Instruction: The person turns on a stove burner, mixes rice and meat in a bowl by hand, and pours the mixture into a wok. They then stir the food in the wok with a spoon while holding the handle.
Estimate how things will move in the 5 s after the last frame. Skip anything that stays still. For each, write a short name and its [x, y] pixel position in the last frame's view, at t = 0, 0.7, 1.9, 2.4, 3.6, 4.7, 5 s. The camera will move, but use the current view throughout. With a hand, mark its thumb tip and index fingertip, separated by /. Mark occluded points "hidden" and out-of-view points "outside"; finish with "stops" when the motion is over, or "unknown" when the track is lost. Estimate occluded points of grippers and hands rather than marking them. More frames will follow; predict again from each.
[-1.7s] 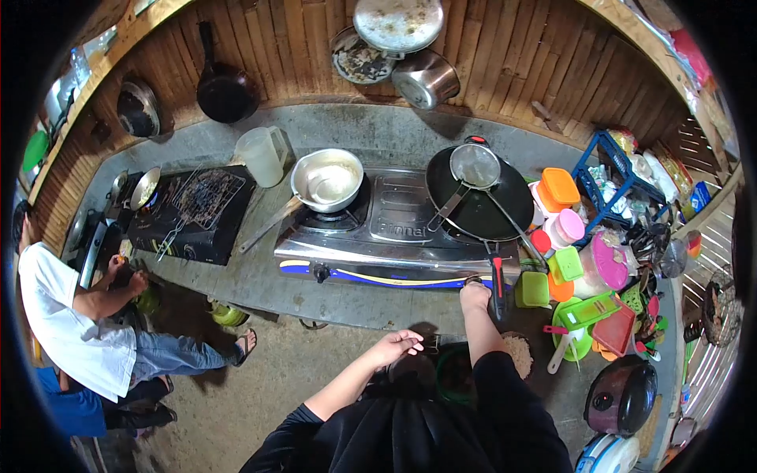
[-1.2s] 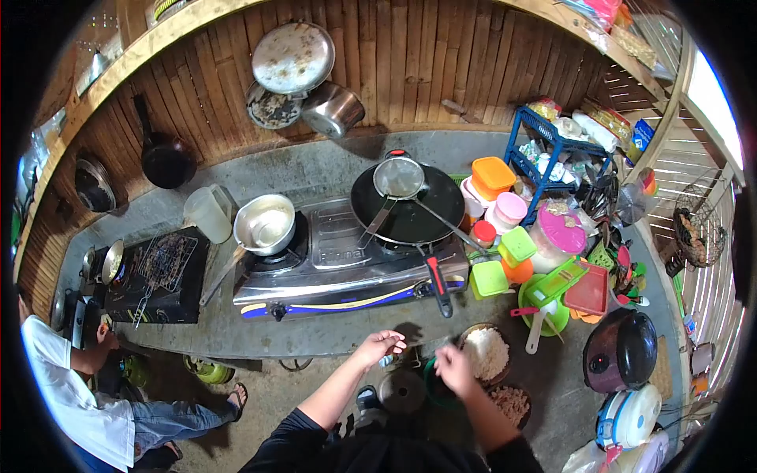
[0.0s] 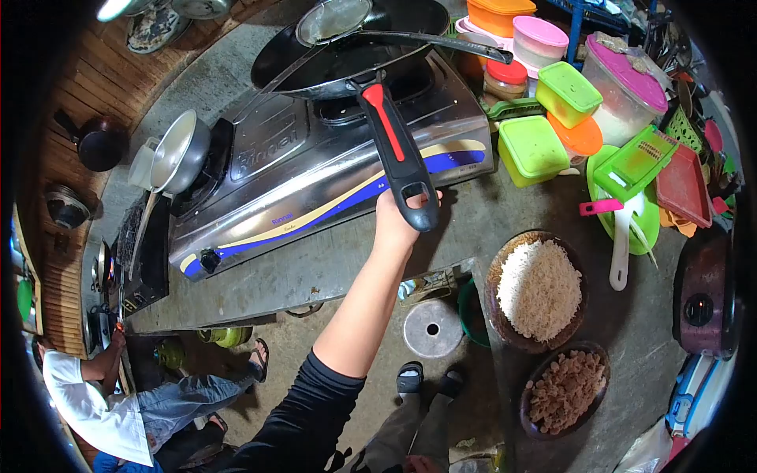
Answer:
left hand: [421, 184]/[429, 193] [420, 181]/[419, 193] [385, 322]/[400, 321] [517, 295]/[525, 296] [530, 268]/[536, 275] [524, 267]/[530, 271] [529, 269]/[536, 274]
right hand: [423, 460]/[423, 456] [412, 457]/[404, 455] [586, 449]/[594, 434] [556, 307]/[562, 273] [573, 287]/[578, 271] [575, 294]/[578, 284] [575, 296]/[575, 291]

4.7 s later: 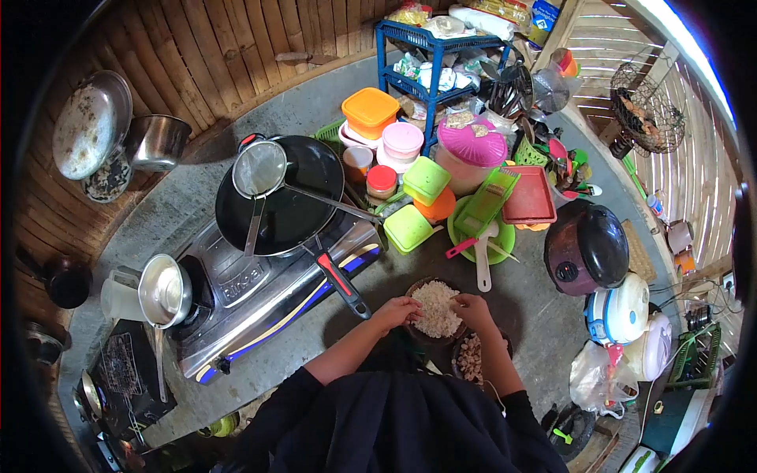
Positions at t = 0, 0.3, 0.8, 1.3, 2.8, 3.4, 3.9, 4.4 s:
handful of white chopped food: hidden hidden [439, 308] [450, 306] [434, 307] [435, 310] [450, 307] [372, 222]
left hand: [416, 307]/[421, 306] [420, 306]/[425, 306] [424, 300]/[433, 303] [429, 298]/[443, 303] [413, 302]/[425, 302] [418, 304]/[428, 306] [433, 300]/[447, 305] [332, 235]/[359, 226]
right hand: [453, 307]/[454, 300] [453, 308]/[454, 304] [454, 303]/[452, 301] [455, 306]/[453, 304] [450, 309]/[448, 305] [450, 310]/[448, 305] [456, 311]/[451, 307] [368, 231]/[355, 227]

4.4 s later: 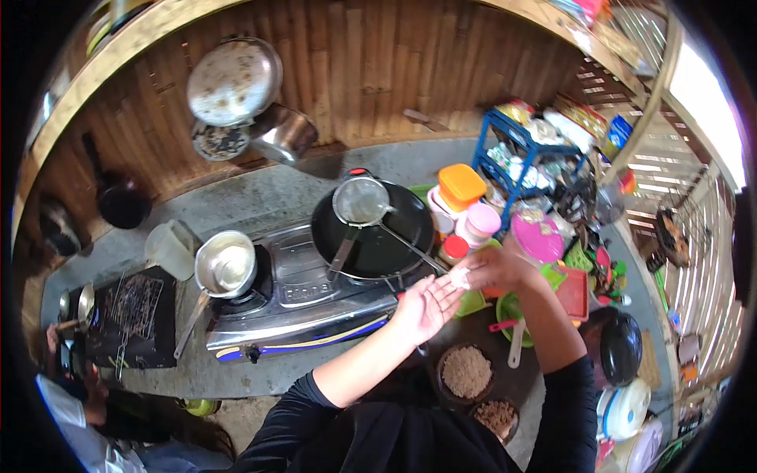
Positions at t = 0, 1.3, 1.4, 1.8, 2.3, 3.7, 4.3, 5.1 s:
metal mesh strainer: [360, 206] [360, 206] [360, 206] [362, 207] [350, 191] [322, 232] [326, 236] [321, 218]
long metal spoon: [409, 246] hidden hidden [395, 235] [407, 244] [409, 240] [405, 248] [390, 246]
handful of white chopped food: [459, 278] [369, 244] stops
left hand: [431, 277]/[454, 277] [315, 277]/[319, 277] [321, 275]/[327, 279] [325, 267]/[334, 276] [297, 279]/[312, 283] [286, 350]/[306, 346] [292, 337]/[310, 334] [283, 317]/[302, 316]
right hand: [464, 282]/[453, 276] [377, 229]/[373, 226] [377, 228]/[374, 226] [407, 240]/[406, 232] [429, 268]/[432, 252] [442, 265]/[436, 255] [440, 271]/[435, 260] [424, 268]/[418, 256]

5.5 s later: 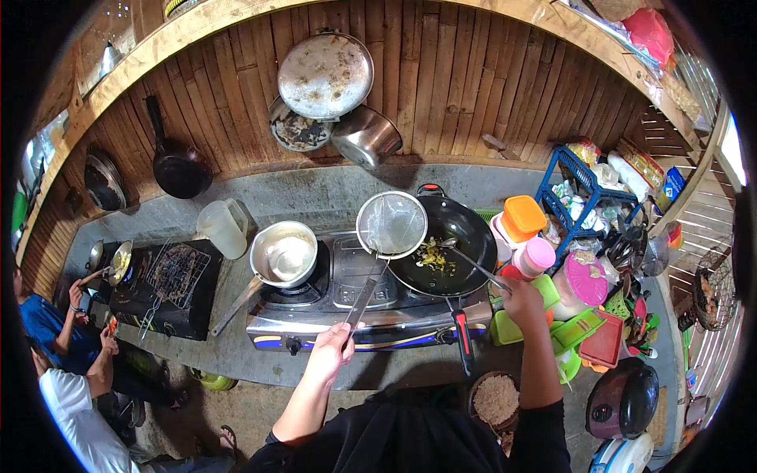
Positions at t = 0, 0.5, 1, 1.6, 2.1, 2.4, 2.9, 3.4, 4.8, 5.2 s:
metal mesh strainer: [390, 232] [402, 236] [402, 242] [401, 246] [404, 240] [401, 243] [397, 236] [398, 236] [391, 240] [393, 241]
long metal spoon: [474, 264] [477, 268] [476, 272] [485, 283] [471, 276] [476, 280] [467, 270] [470, 267] [486, 284] [469, 280]
left hand: [345, 324]/[363, 326] [354, 329]/[371, 332] [354, 335]/[373, 337] [370, 343]/[377, 338] [372, 334]/[377, 331] [369, 334]/[376, 331] [364, 330]/[371, 326] [364, 333]/[371, 330] [360, 340]/[367, 335] [360, 343]/[367, 339]
right hand: [506, 293]/[501, 282] [507, 296]/[504, 283] [506, 300]/[502, 288] [515, 310]/[511, 296] [503, 304]/[498, 291] [508, 306]/[504, 293] [497, 296]/[492, 285] [498, 293]/[494, 280] [526, 315]/[524, 302] [500, 307]/[496, 296]

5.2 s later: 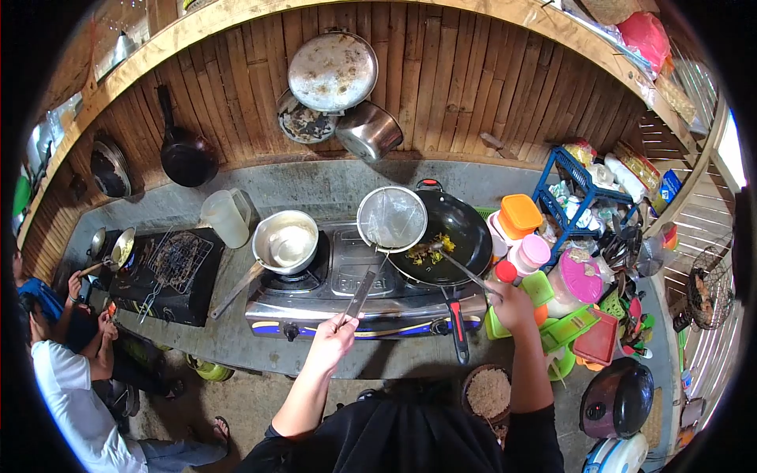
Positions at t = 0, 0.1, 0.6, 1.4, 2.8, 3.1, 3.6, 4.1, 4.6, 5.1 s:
metal mesh strainer: [390, 226] [390, 225] [434, 228] [625, 369] [511, 299] [506, 297] stops
left hand: [356, 322]/[363, 319] [357, 322]/[363, 318] [389, 323]/[395, 319] [517, 417]/[526, 417] [466, 379]/[469, 379] [466, 380]/[469, 381] [470, 384]/[471, 385] [472, 389]/[473, 389] [485, 389]/[486, 390] [478, 388]/[480, 388]
right hand: [493, 295]/[489, 284] [488, 286]/[484, 274] [485, 295]/[482, 282] [549, 412]/[543, 400] [515, 351]/[511, 355] [514, 346]/[509, 351] [505, 344]/[502, 350] [524, 358]/[525, 357] [492, 407]/[498, 398] [501, 400]/[503, 397]

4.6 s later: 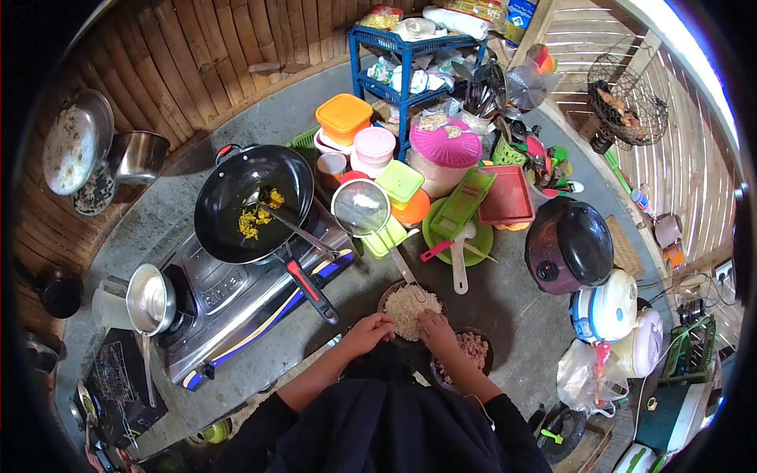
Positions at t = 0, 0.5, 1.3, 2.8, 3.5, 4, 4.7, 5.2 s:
long metal spoon: [292, 226] [292, 226] [292, 226] [292, 226] [281, 221] [274, 217] [291, 241] [263, 216]
pinch of white chopped food: hidden [422, 316] [431, 310] [244, 219] [229, 238] [229, 238] [229, 238] hidden
left hand: [391, 326]/[395, 324] [382, 329]/[386, 326] [375, 332]/[380, 329] [272, 348]/[277, 339] [250, 339]/[256, 331] [259, 345]/[265, 339] [280, 349]/[285, 341] [304, 290]/[310, 284]
right hand: [420, 330]/[420, 318] [426, 318]/[427, 313] [431, 315]/[432, 306] [250, 217]/[250, 219] [226, 208]/[237, 209] [305, 245]/[296, 224] [343, 257]/[331, 241] [297, 234]/[286, 222]

